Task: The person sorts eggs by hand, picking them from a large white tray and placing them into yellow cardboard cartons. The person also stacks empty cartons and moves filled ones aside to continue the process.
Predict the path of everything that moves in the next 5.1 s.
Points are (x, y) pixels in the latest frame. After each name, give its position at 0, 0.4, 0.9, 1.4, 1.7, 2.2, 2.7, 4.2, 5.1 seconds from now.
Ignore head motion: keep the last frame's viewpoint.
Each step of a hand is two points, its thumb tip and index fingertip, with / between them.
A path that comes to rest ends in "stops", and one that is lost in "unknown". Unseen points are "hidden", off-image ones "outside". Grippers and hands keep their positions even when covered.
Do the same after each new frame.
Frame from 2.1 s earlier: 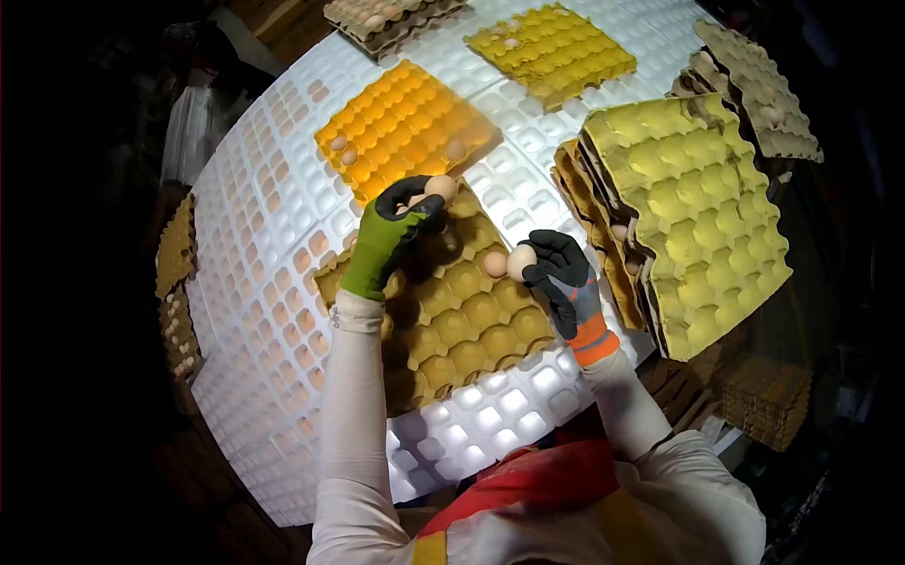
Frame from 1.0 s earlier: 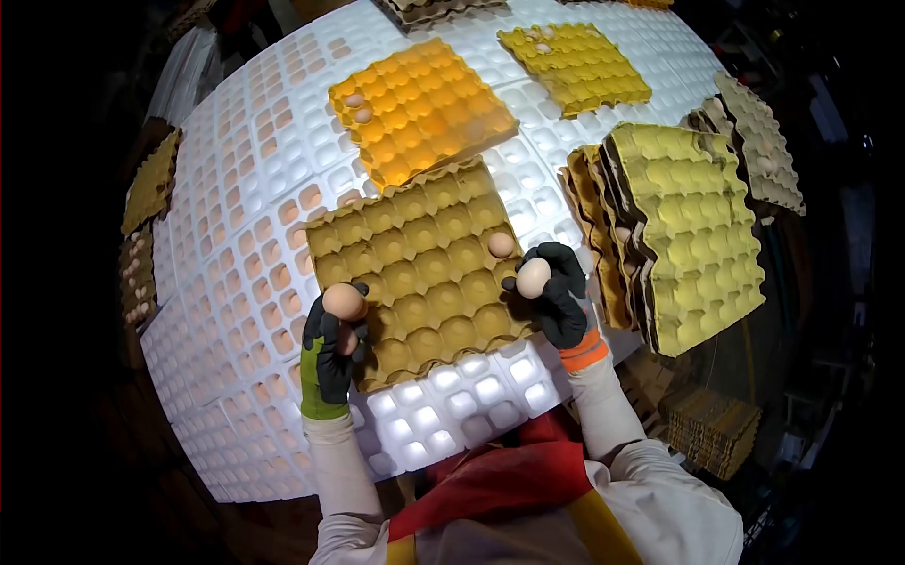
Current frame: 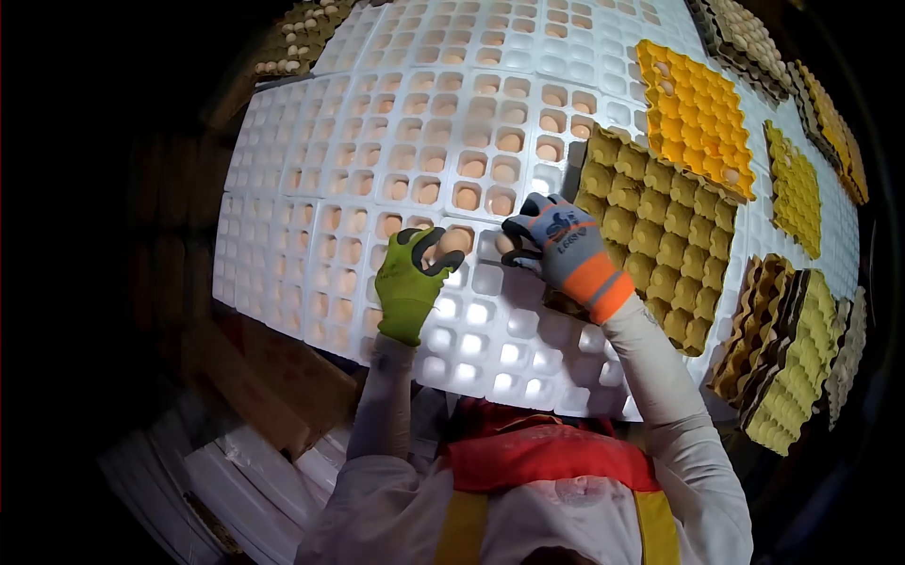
olive-brown cardboard egg carton: (653, 237) (653, 237) (653, 237) (653, 237) (673, 254) (827, 381) (802, 376) (800, 365) (800, 365)
handful of brown eggs: (452, 243) (449, 272) (453, 273) (453, 273) hidden hidden hidden hidden hidden
left hand: (454, 258)/(436, 234) (435, 285)/(433, 263) (450, 340)/(458, 317) (520, 317)/(519, 278) (571, 294)/(567, 251) unknown
right hand: (515, 252)/(517, 233) (480, 287)/(478, 259) (530, 378)/(527, 366) (707, 326)/(731, 318) (738, 342)/(743, 329) (774, 469)/(791, 472) (772, 442)/(782, 450) (620, 316)/(626, 312) (655, 347)/(648, 314)

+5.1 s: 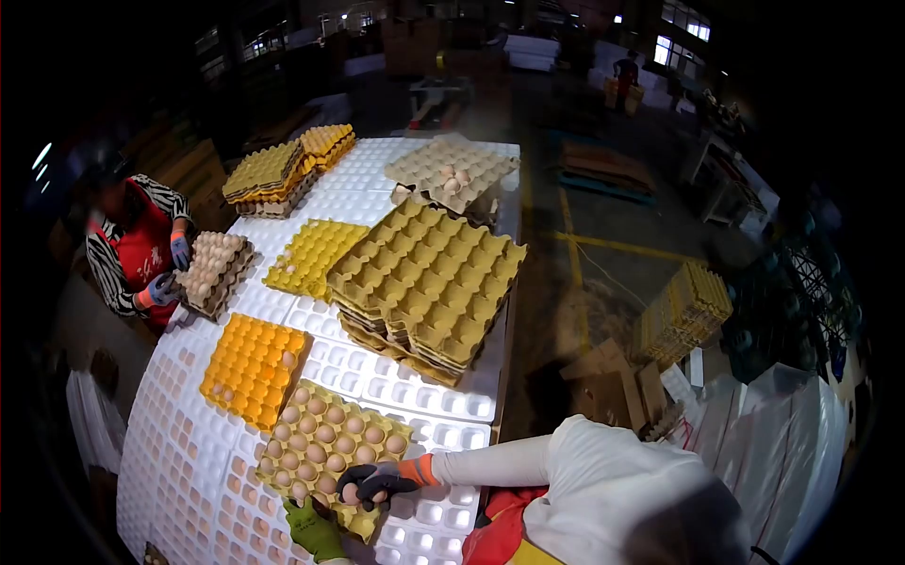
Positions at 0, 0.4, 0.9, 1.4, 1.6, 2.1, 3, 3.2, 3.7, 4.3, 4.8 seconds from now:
handful of brown eggs: (298, 492) (315, 500) (332, 536) (346, 539) (346, 544) (373, 541) (440, 489) (441, 486) (431, 510) outside outside
handful of brown eggs: (353, 493) (327, 482) (337, 490) (349, 499) (354, 504) (428, 532) (488, 459) (493, 459) (486, 484) (419, 564) outside
left hand: (326, 510)/(311, 502) (321, 510)/(304, 502) (347, 548)/(331, 533) (341, 551)/(342, 534) (341, 553)/(349, 546) (364, 546)/(375, 538) (432, 492)/(434, 472) (431, 494)/(435, 475) (434, 512)/(430, 492) outside outside
right hand: (361, 497)/(344, 495) (348, 492)/(337, 485) (341, 503)/(321, 486) (342, 505)/(335, 488) (360, 503)/(360, 502) (437, 528)/(431, 535) (500, 461)/(480, 461) (519, 472)/(480, 454) (494, 491)/(469, 481) outside/(420, 560) outside

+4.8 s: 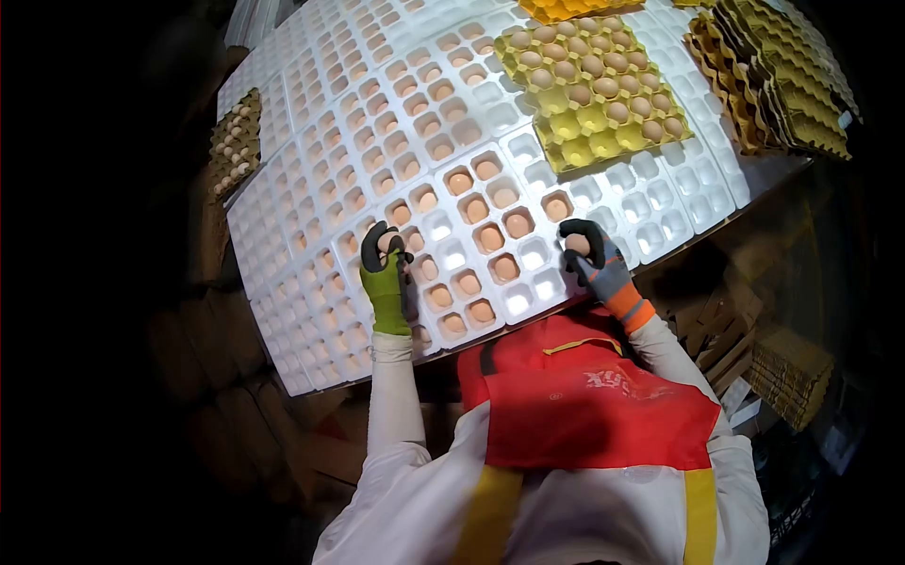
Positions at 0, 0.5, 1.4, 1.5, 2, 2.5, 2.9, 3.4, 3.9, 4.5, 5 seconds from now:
handful of brown eggs: (577, 244) (531, 254) hidden hidden hidden hidden hidden hidden hidden hidden hidden
handful of brown eggs: hidden hidden (620, 101) (632, 83) (655, 106) (629, 93) (602, 82) (510, 288) (567, 232) hidden hidden
handful of brown eggs: hidden hidden (705, 123) (692, 124) (676, 122) (686, 131) (695, 141) (589, 270) (603, 217) hidden hidden
handful of brown eggs: hidden hidden hidden hidden hidden hidden hidden hidden hidden (542, 97) (538, 49)
handful of brown eggs: hidden hidden hidden hidden hidden hidden hidden hidden hidden (592, 88) (599, 60)
left hand: (399, 241)/(392, 228) (470, 253)/(473, 225) (618, 102)/(614, 93) (633, 73)/(633, 68) (669, 116)/(660, 102) (612, 81)/(606, 74) (602, 79)/(601, 80) (514, 303)/(515, 285) (572, 232)/(575, 204) (550, 97)/(544, 67) (539, 44)/(542, 39)
right hand: (564, 254)/(563, 226) (544, 265)/(529, 245) (712, 117)/(696, 118) (678, 118)/(694, 111) (663, 129)/(681, 121) (657, 104)/(668, 101) (696, 152)/(688, 141) (593, 288)/(593, 261) (615, 219)/(621, 190) (597, 99)/(592, 83) (599, 66)/(595, 46)

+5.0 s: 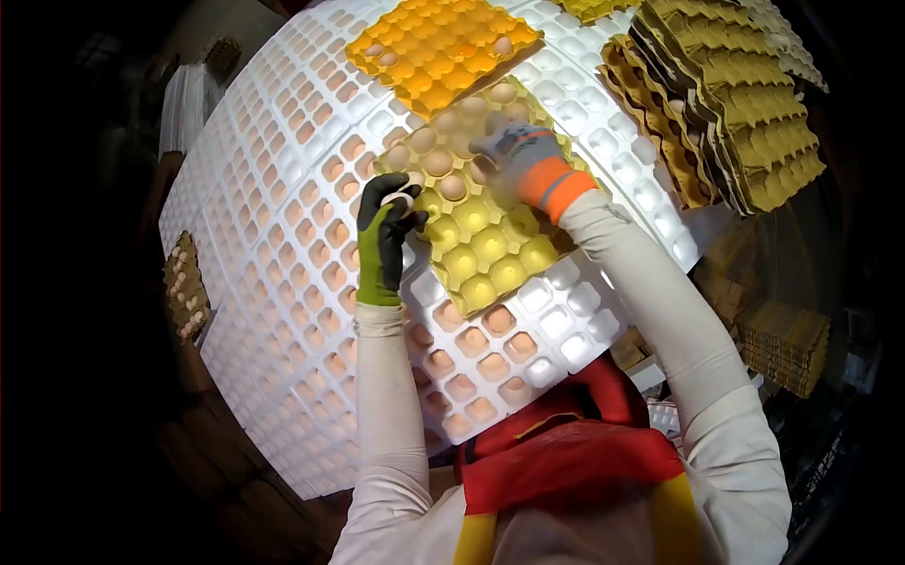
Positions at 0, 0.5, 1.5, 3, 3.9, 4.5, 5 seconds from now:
handful of brown eggs: (400, 199) (432, 173) (512, 183) hidden hidden hidden hidden
handful of brown eggs: (484, 167) (522, 182) (606, 223) hidden hidden hidden hidden
left hand: (398, 196)/(404, 178) (432, 182)/(427, 166) (510, 195)/(508, 173) (576, 335)/(586, 317) (561, 328)/(569, 306) stops
right hand: (484, 176)/(477, 148) (478, 181)/(474, 163) (612, 247)/(609, 214) (573, 305)/(576, 280) (572, 309)/(573, 285) (574, 309)/(576, 289) (567, 307)/(573, 279)

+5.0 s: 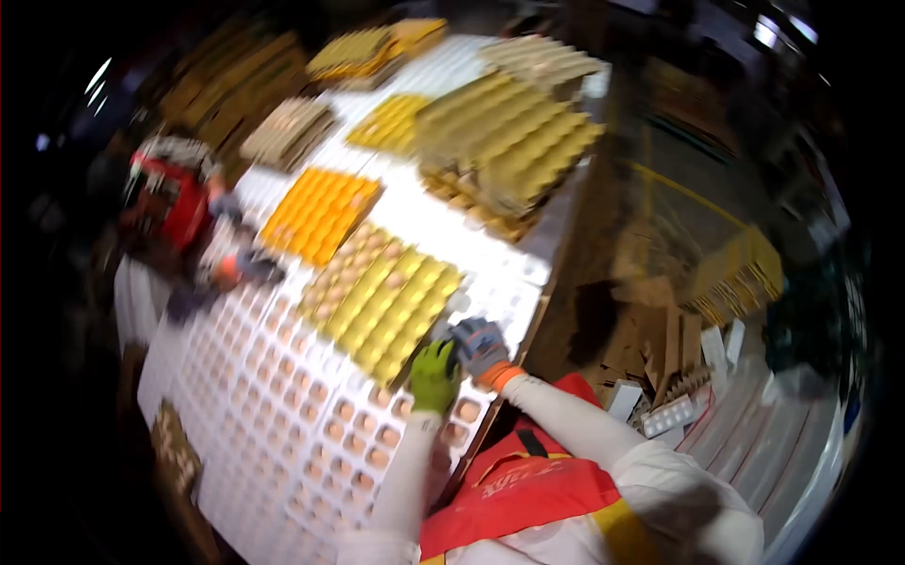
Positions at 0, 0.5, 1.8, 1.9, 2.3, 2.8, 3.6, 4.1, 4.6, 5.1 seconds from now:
yellow cardboard egg carton: (379, 299) (379, 299) (355, 400) (348, 468) (365, 492) stops
handful of brown eggs: hidden hidden hidden hidden hidden (299, 472) (311, 450) (332, 427) (318, 375) hidden
handful of brown eggs: hidden hidden hidden hidden hidden hidden hidden (401, 418) (380, 367) hidden
left hand: (459, 364)/(454, 345) (398, 295)/(389, 280) (314, 440)/(301, 438) (315, 503)/(302, 500) (310, 508)/(291, 504) (304, 477)/(301, 467) (313, 459)/(292, 447) (338, 438)/(318, 417) (334, 376)/(326, 360) (324, 350)/(309, 329)
right hand: (459, 351)/(453, 331) (406, 253)/(397, 241) (375, 359)/(381, 334) (363, 440)/(368, 408) (352, 461)/(337, 443) (333, 426)/(317, 414) (333, 441)/(327, 428) (400, 417)/(399, 414) (378, 373)/(366, 355) (334, 351)/(318, 338)

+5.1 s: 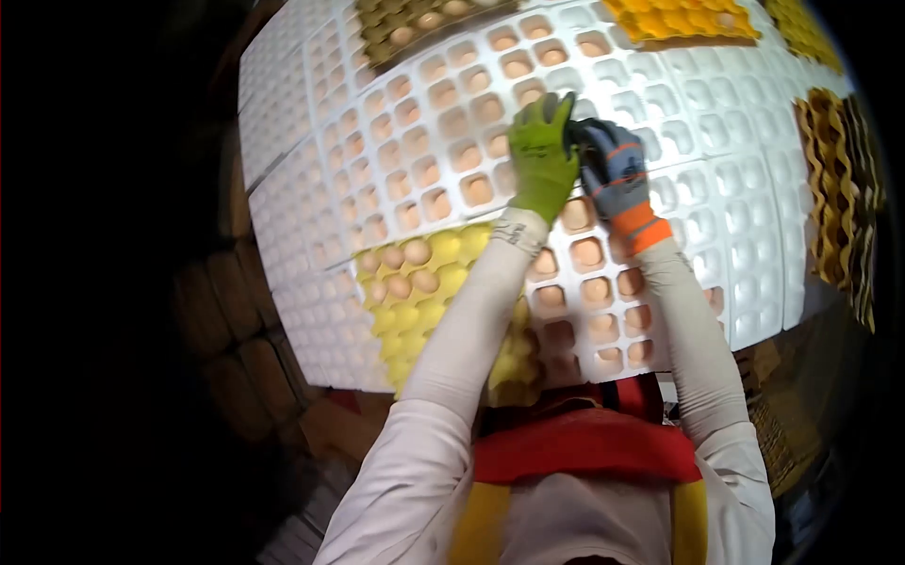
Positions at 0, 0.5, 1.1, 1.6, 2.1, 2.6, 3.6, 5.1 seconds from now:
handful of brown eggs: hidden (393, 293) (330, 327) (357, 306) (347, 307) (363, 276) (625, 86) hidden
handful of brown eggs: hidden (414, 291) (409, 258) (387, 261) (385, 283) (600, 288) (660, 54) hidden
left hand: (570, 140)/(574, 98) (399, 300)/(388, 275) (353, 328)/(341, 306) (364, 308)/(357, 296) (360, 314)/(345, 294) (368, 280)/(362, 265) (634, 94)/(632, 65) (566, 355)/(550, 309)
right hand: (587, 156)/(582, 124) (424, 298)/(416, 272) (418, 273)/(401, 240) (392, 259)/(384, 240) (375, 285)/(387, 267) (610, 273)/(588, 267) (672, 59)/(668, 39) (574, 388)/(637, 336)

